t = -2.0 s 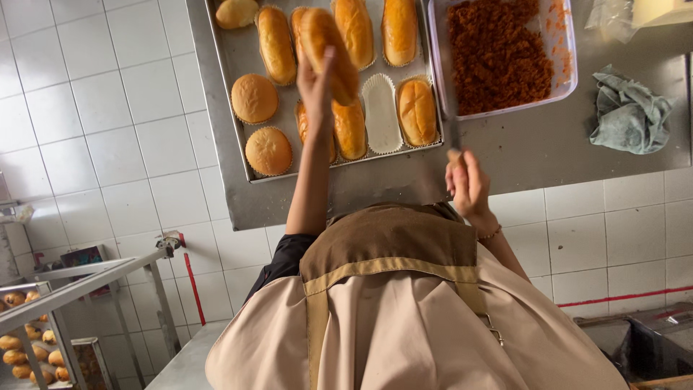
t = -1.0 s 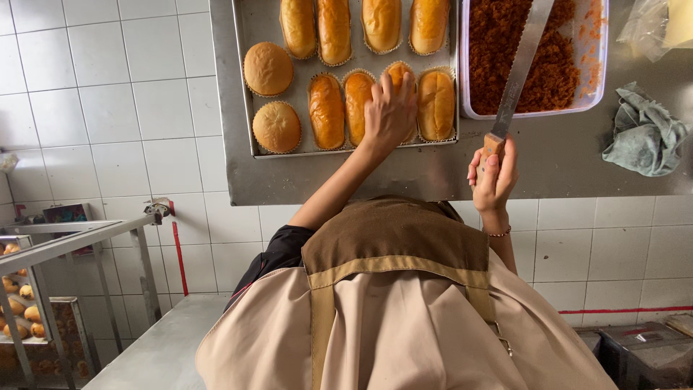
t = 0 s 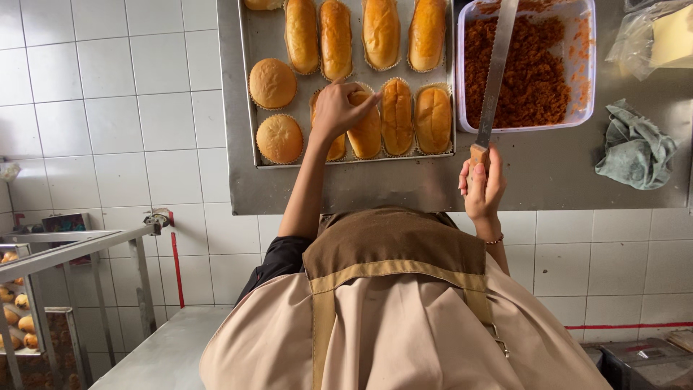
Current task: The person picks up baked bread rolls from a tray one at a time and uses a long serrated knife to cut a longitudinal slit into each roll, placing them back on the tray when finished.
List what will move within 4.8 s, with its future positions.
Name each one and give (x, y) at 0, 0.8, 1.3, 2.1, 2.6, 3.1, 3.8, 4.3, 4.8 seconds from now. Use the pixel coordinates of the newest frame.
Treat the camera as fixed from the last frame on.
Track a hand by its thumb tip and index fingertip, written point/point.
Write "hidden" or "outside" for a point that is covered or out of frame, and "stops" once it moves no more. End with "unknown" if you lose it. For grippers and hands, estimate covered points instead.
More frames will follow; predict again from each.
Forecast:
long serrated knife with wooden handle: (493, 95) (478, 94) (388, 77) (382, 65) (390, 120) (398, 127) (395, 134) (397, 137) (400, 142)
oblong golden bread roll: (364, 121) (357, 112) (373, 75) (376, 79) (344, 44) (351, 46) (342, 52) stops
left hand: (378, 98)/(357, 100) (351, 104)/(351, 85) (344, 60)/(376, 41) (355, 68)/(365, 44) (317, 34)/(325, 8) (327, 35)/(337, 9) (339, 46)/(332, 20) (337, 44)/(336, 22) (334, 42)/(335, 22)
right hand: (480, 163)/(481, 140) (471, 162)/(471, 137) (407, 147)/(407, 119) (397, 132)/(398, 101) (416, 184)/(413, 162) (426, 192)/(423, 171) (426, 197)/(424, 176) (429, 200)/(426, 180) (430, 203)/(428, 182)

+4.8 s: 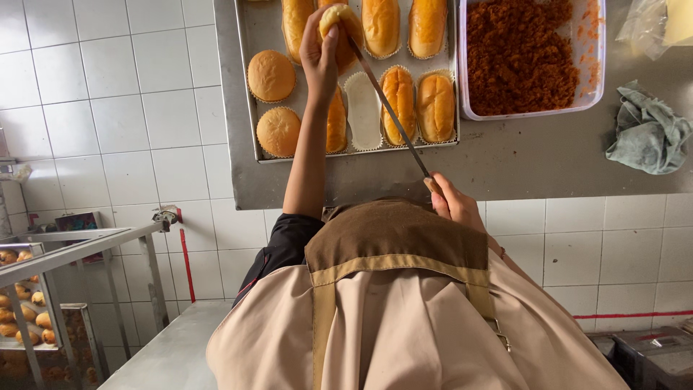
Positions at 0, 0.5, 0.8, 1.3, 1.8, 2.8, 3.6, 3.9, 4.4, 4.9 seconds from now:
long serrated knife with wooden handle: (402, 131) (393, 121) (398, 124) (391, 121) (395, 120) (394, 130) (390, 124) (395, 116) (385, 122) (387, 132)
oblong golden bread roll: (341, 38) (337, 33) (342, 35) (330, 27) (330, 27) (329, 30) (328, 36) (336, 19) (316, 29) (305, 26)
left hand: (332, 29)/(332, 9) (325, 22)/(323, 1) (328, 23)/(327, 2) (317, 14)/outside (312, 18)/outside (324, 21)/(316, 1) (316, 22)/(313, 5) (343, 35)/(333, 19) (317, 35)/(307, 16) (309, 29)/(297, 12)
right hand: (434, 191)/(432, 171) (426, 183)/(423, 163) (428, 185)/(425, 166) (427, 183)/(424, 163) (427, 183)/(423, 164) (429, 188)/(426, 170) (425, 182)/(424, 164) (427, 179)/(424, 160) (422, 182)/(421, 163) (423, 184)/(421, 164)

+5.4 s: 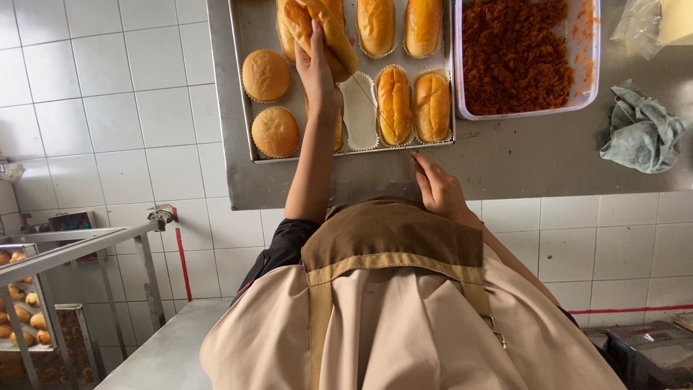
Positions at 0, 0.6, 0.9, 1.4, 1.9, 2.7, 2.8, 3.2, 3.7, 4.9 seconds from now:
long serrated knife with wooden handle: (382, 116) (395, 133) (453, 111) (460, 102) (455, 101) (451, 96) (453, 95) (446, 94) (417, 77) (381, 32)
oblong golden bread roll: (321, 37) (309, 39) (362, 100) (361, 109) stops
oblong darker golden bread roll: (328, 117) (328, 117) (328, 117) (328, 117) (328, 117) (321, 112) (324, 113) (331, 111) (324, 78) (364, 63)
left hand: (311, 30)/(311, 16) (299, 31)/(307, 21) (362, 87)/(342, 67) (359, 97)/(337, 77) (358, 89)/(356, 80) (329, 88)/(312, 96) (335, 93)/(312, 99) (350, 110)/(324, 97) (307, 77)/(325, 64) (347, 51)/(357, 25)
right hand: (421, 176)/(420, 156) (437, 190)/(435, 173) (461, 176)/(457, 160) (466, 169)/(466, 150) (462, 166)/(462, 145) (459, 162)/(458, 140) (459, 161)/(459, 139) (457, 159)/(446, 139) (432, 149)/(424, 123) (400, 109)/(396, 75)

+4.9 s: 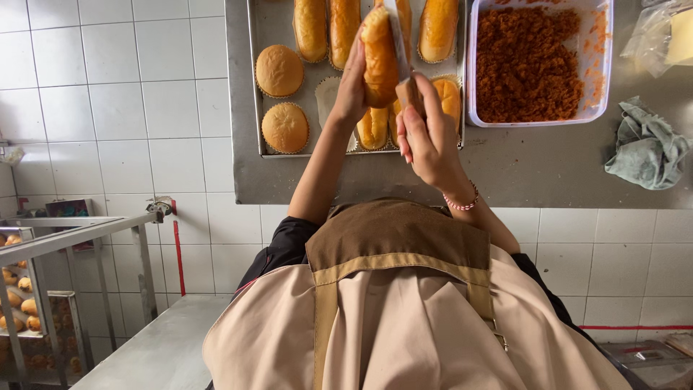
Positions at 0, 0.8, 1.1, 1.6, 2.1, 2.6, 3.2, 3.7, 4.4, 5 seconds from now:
long serrated knife with wooden handle: (395, 30) (390, 108) (389, 112) (387, 107) (391, 114) (387, 114) (390, 120) (393, 122) (389, 119) (390, 117)
oblong darker golden bread roll: (380, 57) (325, 25) (317, 23) (321, 23) (318, 21) (326, 28) (322, 25) (330, 30) (335, 28) (337, 23)
left hand: (358, 49)/(369, 23) (299, 18)/outside (296, 17)/outside (296, 16)/outside (296, 15)/outside (299, 20)/outside (298, 22)/outside (305, 24)/outside (308, 21)/outside (308, 17)/outside
right hand: (410, 108)/(407, 74) (423, 173)/(417, 149) (424, 176)/(417, 153) (423, 174)/(416, 152) (427, 176)/(418, 156) (424, 180)/(416, 159) (424, 183)/(417, 162) stops

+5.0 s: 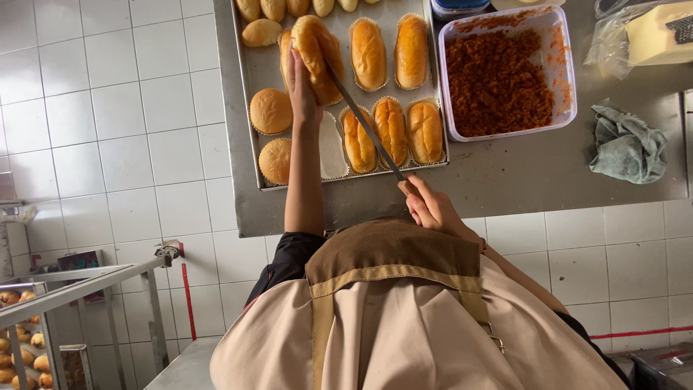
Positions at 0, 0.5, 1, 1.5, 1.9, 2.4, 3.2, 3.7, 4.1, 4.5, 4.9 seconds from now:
oblong darker golden bread roll: (317, 60) (303, 55) (312, 57) (318, 58) (308, 52) (313, 55) (314, 54) (307, 54) (294, 50) (282, 49) (281, 53)
left hand: (291, 57)/(290, 36) (283, 54)/(282, 32) (288, 57)/(287, 36) (293, 59)/(292, 39) (282, 53)/(279, 36) (285, 52)/(283, 31) (290, 53)/(287, 35) (281, 45)/(281, 24) (272, 47)/(273, 26) (260, 46)/(258, 28) (258, 50)/(256, 30)

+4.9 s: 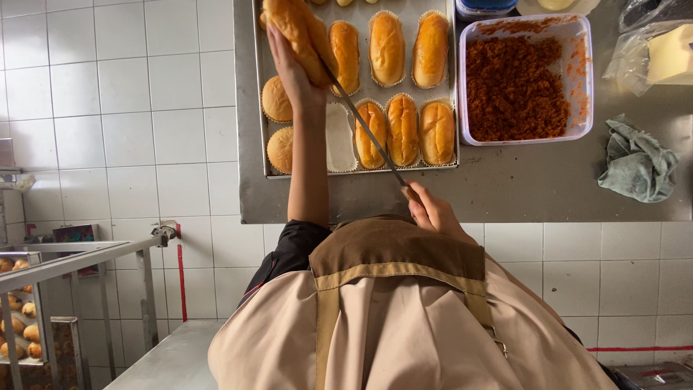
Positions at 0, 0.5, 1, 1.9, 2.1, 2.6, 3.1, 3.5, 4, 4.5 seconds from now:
long serrated knife with wooden handle: (377, 143) (373, 129) (370, 130) (468, 104) (488, 103) (545, 106) (605, 159) (626, 136) (591, 134) (570, 143)
oblong darker golden bread roll: (301, 39) (315, 40) (308, 39) (333, 121) (336, 127) (338, 132) (345, 133) stops
left hand: (277, 34)/(276, 14) (285, 37)/(296, 16) (277, 37)/(296, 18) (326, 107)/(315, 100) (334, 109)/(317, 101) (334, 117)/(322, 110) (330, 112)/(321, 105) (327, 112)/(318, 106) stops
right hand: (412, 198)/(407, 179) (408, 190)/(404, 170) (409, 191)/(407, 170) (475, 172)/(471, 150) (486, 172)/(481, 149) (521, 171)/(526, 149) (571, 211)/(586, 203) (589, 194)/(607, 182) (582, 164)/(592, 152) (562, 170)/(573, 158)

